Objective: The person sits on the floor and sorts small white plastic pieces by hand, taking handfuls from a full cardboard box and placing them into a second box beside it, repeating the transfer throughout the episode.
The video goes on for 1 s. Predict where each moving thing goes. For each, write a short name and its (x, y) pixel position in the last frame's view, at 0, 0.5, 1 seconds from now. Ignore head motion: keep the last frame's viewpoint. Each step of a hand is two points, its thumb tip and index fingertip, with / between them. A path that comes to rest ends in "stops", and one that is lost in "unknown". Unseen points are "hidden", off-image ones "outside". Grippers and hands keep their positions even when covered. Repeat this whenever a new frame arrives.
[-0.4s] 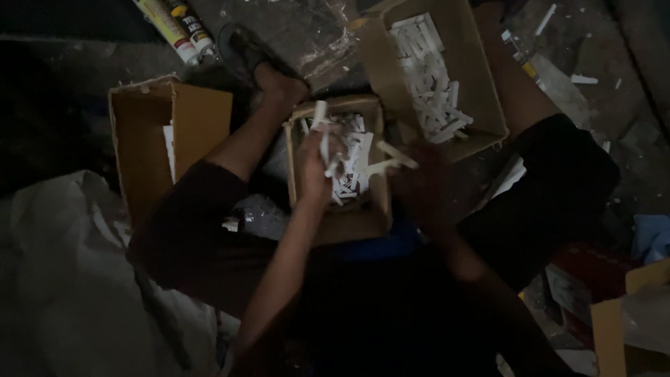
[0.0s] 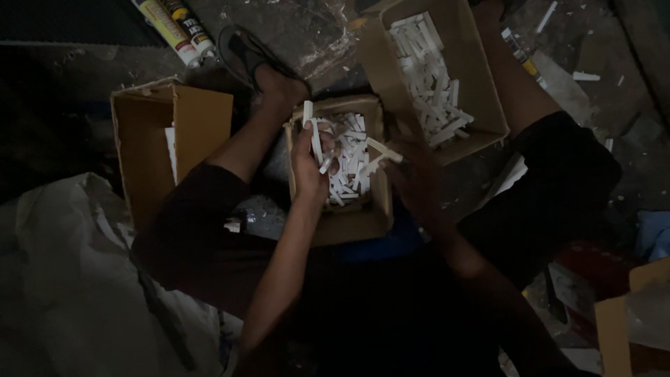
bunch of white plastic sticks: (313, 134) (348, 141) (322, 129)
small bunch of off-white plastic pieces: (380, 156) (357, 191) hidden
left hand: (306, 121)/(326, 126) (345, 134)/(361, 140) (330, 135)/(322, 134)
right hand: (385, 165)/(394, 148) (358, 201)/(352, 188) (359, 185)/(357, 160)

